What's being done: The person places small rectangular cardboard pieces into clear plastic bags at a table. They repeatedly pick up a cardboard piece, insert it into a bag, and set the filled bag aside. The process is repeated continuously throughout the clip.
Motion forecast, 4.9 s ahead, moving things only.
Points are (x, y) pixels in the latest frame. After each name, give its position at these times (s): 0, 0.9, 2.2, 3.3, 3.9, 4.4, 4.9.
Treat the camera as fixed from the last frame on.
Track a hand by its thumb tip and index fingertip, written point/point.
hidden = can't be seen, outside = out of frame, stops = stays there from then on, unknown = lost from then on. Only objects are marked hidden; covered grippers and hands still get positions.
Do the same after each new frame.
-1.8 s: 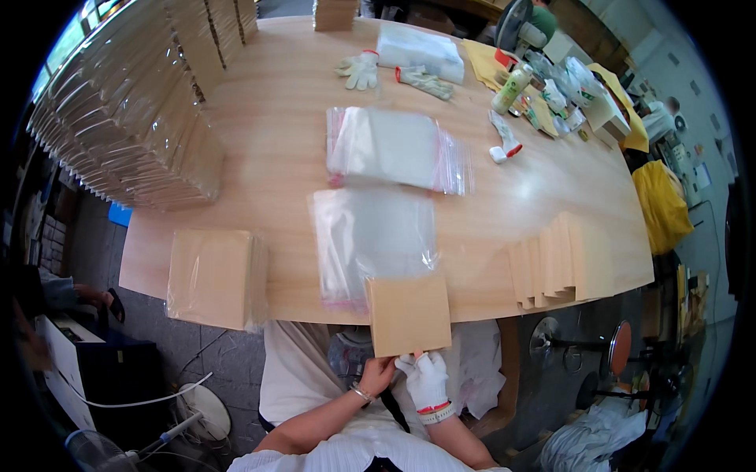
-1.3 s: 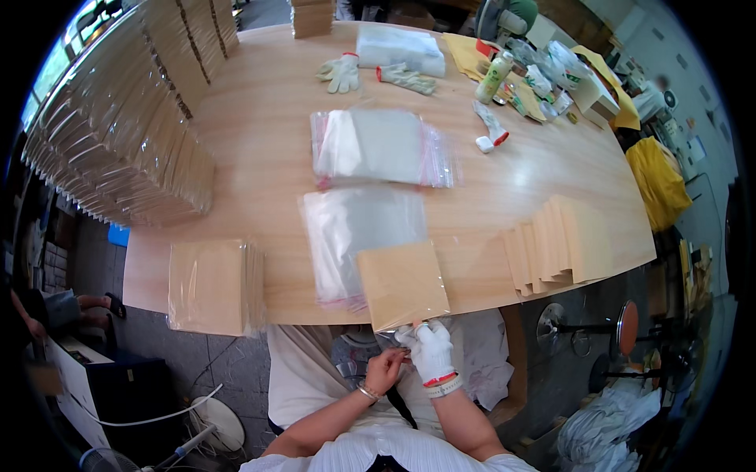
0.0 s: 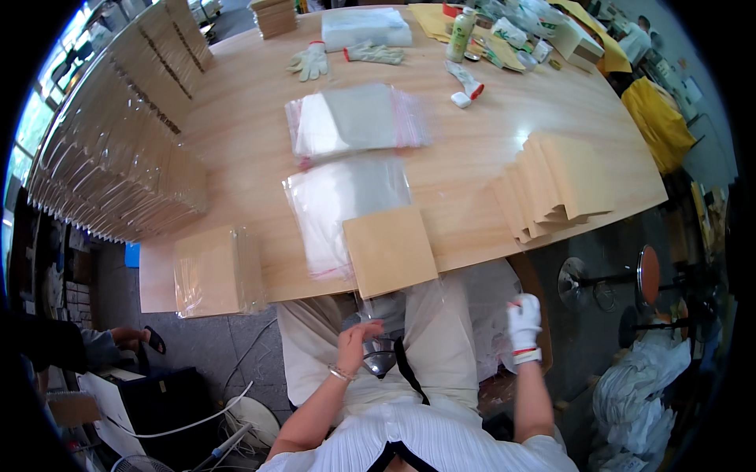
tan cardboard sheet bundle: (390, 250) (388, 258) (204, 273) stops
clear plastic bag: (391, 255) (387, 258) (204, 273) stops
tan cardboard sheet bundle: (578, 175) (578, 175) (578, 175) (464, 214) (348, 259) (462, 262) (418, 290)
left hand: (361, 327)/(378, 326) (352, 289)/(356, 298) (155, 297)/(144, 283) (375, 260)/(330, 195) (324, 281)/(307, 258) (364, 258)/(365, 238) (354, 243)/(354, 237)
right hand: (512, 305)/(514, 304) (436, 267)/(443, 274) (320, 282)/(314, 274) (517, 238)/(519, 222) (381, 267)/(381, 225) (493, 282)/(490, 265) (459, 290)/(449, 280)

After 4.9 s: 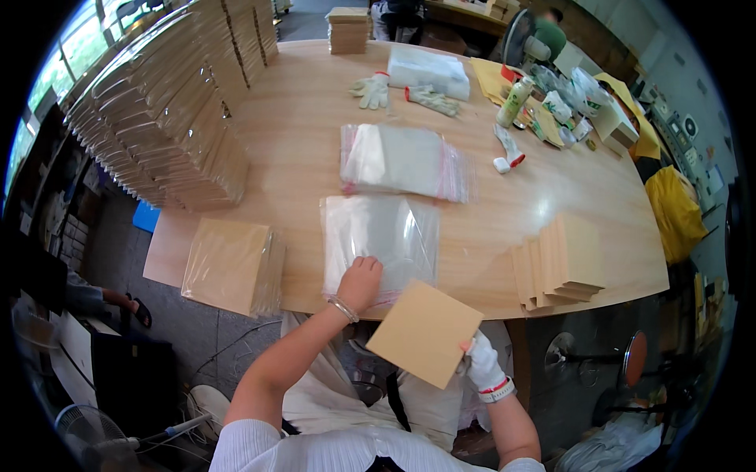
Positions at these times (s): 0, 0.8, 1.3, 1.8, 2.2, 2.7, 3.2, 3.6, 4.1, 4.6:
tan cardboard sheet bundle: (425, 333) (394, 329) (403, 309) (403, 301) (406, 299) (416, 297) (422, 319) (426, 330) (427, 341) (426, 321)
clear plastic bag: (380, 249) (377, 246) (373, 246) (374, 247) (374, 247) (376, 247) (381, 249) (390, 261) (419, 295) (426, 308)
left hand: (375, 276)/(377, 270) (366, 268)/(365, 263) (359, 272)/(362, 264) (355, 283)/(360, 268) (353, 277)/(343, 268) (358, 285)/(359, 276) (369, 312)/(356, 284) (396, 327)/(391, 309) (413, 364)/(416, 357) (406, 362)/(412, 357)
right hand: (464, 340)/(455, 330) (430, 337)/(424, 329) (441, 322)/(432, 321) (435, 317)/(427, 315) (440, 313)/(432, 313) (445, 312)/(442, 307) (443, 347)/(440, 340) (447, 357)/(440, 354) (439, 372)/(433, 369) (436, 352)/(430, 352)

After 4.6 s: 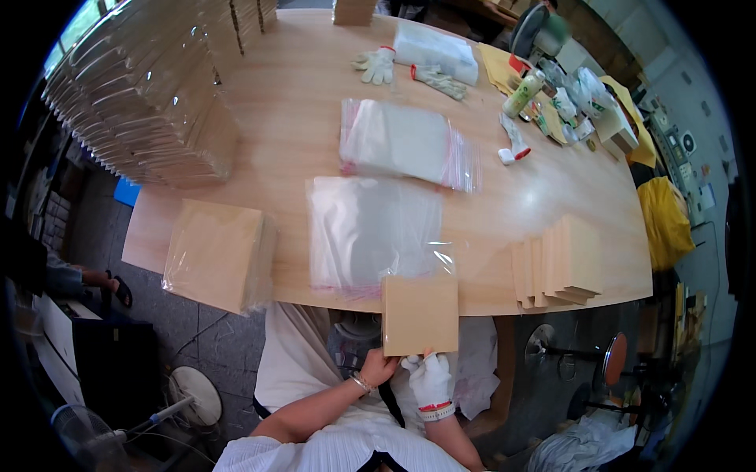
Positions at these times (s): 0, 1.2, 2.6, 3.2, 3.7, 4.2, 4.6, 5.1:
tan cardboard sheet bundle: (421, 314) (418, 284) (413, 294) (420, 293) (202, 255) stops
clear plastic bag: (421, 300) (418, 290) (413, 294) (420, 293) (202, 255) stops
left hand: (398, 355)/(403, 350) (387, 342)/(385, 334) (367, 313)/(363, 320) (391, 309)/(385, 299) (160, 262)/(165, 247) (124, 303)/(113, 278) (324, 346)/(329, 335) (341, 350)/(353, 345)
right hand: (431, 348)/(425, 347) (429, 361)/(425, 361) (453, 320)/(456, 327) (458, 316)/(461, 301) (245, 289)/(238, 272) (501, 308)/(492, 314) (600, 285)/(592, 294) (595, 281)/(595, 298)

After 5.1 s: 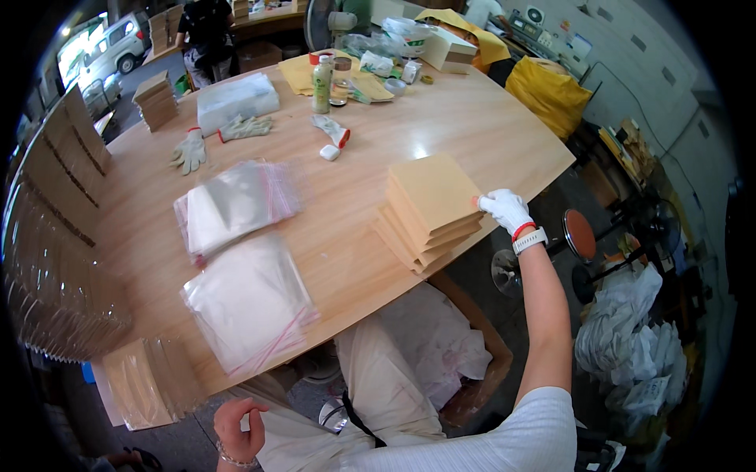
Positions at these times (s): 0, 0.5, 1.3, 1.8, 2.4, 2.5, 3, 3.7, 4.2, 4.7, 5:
tan cardboard sheet bundle: (436, 191) (436, 191) (434, 191) (434, 196) (312, 307) (285, 330) (280, 326) (359, 317) (328, 342) (308, 342) (307, 314)
left hand: (252, 409)/(249, 402) (256, 416)/(259, 411) (430, 267)/(439, 248) (437, 272)/(444, 248) (319, 325)/(305, 298) (273, 356)/(261, 335) (270, 354)/(252, 338) (270, 345)/(266, 340) (269, 332)/(264, 331) (251, 318)/(245, 308) (237, 320)/(228, 311)
right hand: (476, 199)/(492, 211) (478, 198)/(491, 210) (438, 159)/(440, 153) (403, 151)/(412, 159) (331, 311)/(321, 265) (329, 319)/(322, 265) (314, 324)/(303, 309) (395, 324)/(386, 312) (360, 336)/(354, 322) (342, 331)/(337, 331) (344, 308)/(341, 310)

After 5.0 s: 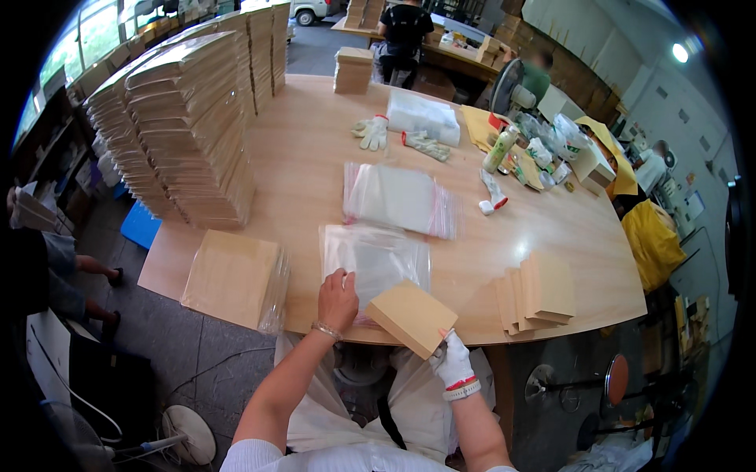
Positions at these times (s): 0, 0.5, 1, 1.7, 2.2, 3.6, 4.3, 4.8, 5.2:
tan cardboard sheet bundle: (411, 317) (418, 316) (418, 324) (422, 363) (420, 354) (413, 319) (407, 327) (406, 325) (331, 288)
clear plastic bag: (374, 271) (375, 271) (378, 274) (405, 308) (419, 335) (413, 323) (407, 327) (406, 325) (331, 288)
left hand: (354, 287)/(351, 276) (371, 305)/(366, 295) (386, 321)/(383, 311) (403, 364)/(402, 357) (407, 386)/(405, 380) (368, 372)/(378, 373) (371, 350)/(369, 350) (374, 338)/(367, 333) (283, 323)/(274, 298)
right hand: (445, 328)/(441, 329) (445, 330)/(443, 330) (440, 346)/(437, 344) (436, 389)/(432, 387) (429, 383)/(427, 384) (492, 406)/(493, 400) (447, 352)/(449, 355) (445, 345)/(450, 340) (376, 332)/(376, 308)

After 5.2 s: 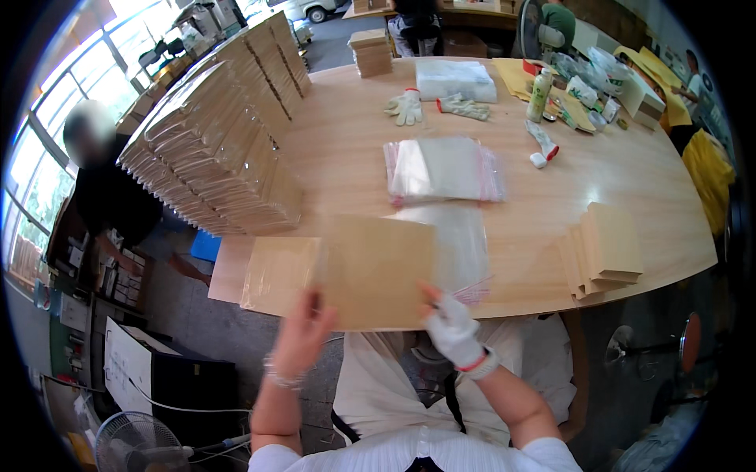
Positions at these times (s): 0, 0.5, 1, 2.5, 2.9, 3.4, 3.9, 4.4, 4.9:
tan cardboard sheet bundle: (377, 271) (275, 275) stops
clear plastic bag: (377, 271) (275, 275) stops
tan cardboard sheet bundle: (614, 240) (614, 240) (614, 240) (446, 295) (458, 291) (530, 321) (476, 309) (485, 292) (491, 297)
clear plastic bag: (455, 254) (455, 254) (455, 254) (455, 254) (455, 254) (455, 254) (430, 251) (431, 252) (429, 257)
left hand: (331, 311)/(323, 288) (224, 284)/(217, 271) (301, 347)/(296, 333) (419, 311)/(414, 292) (438, 319)/(434, 298) (440, 294)/(438, 287) (429, 274)/(427, 267) (436, 276)/(435, 285) (443, 287)/(444, 287)
right hand: (427, 310)/(425, 286) (351, 296)/(345, 289) (641, 233)/(641, 231) (467, 302)/(471, 269) (498, 301)/(498, 283) (552, 338)/(549, 322) (511, 308)/(505, 308) (514, 299)/(512, 300) (519, 310)/(514, 310)

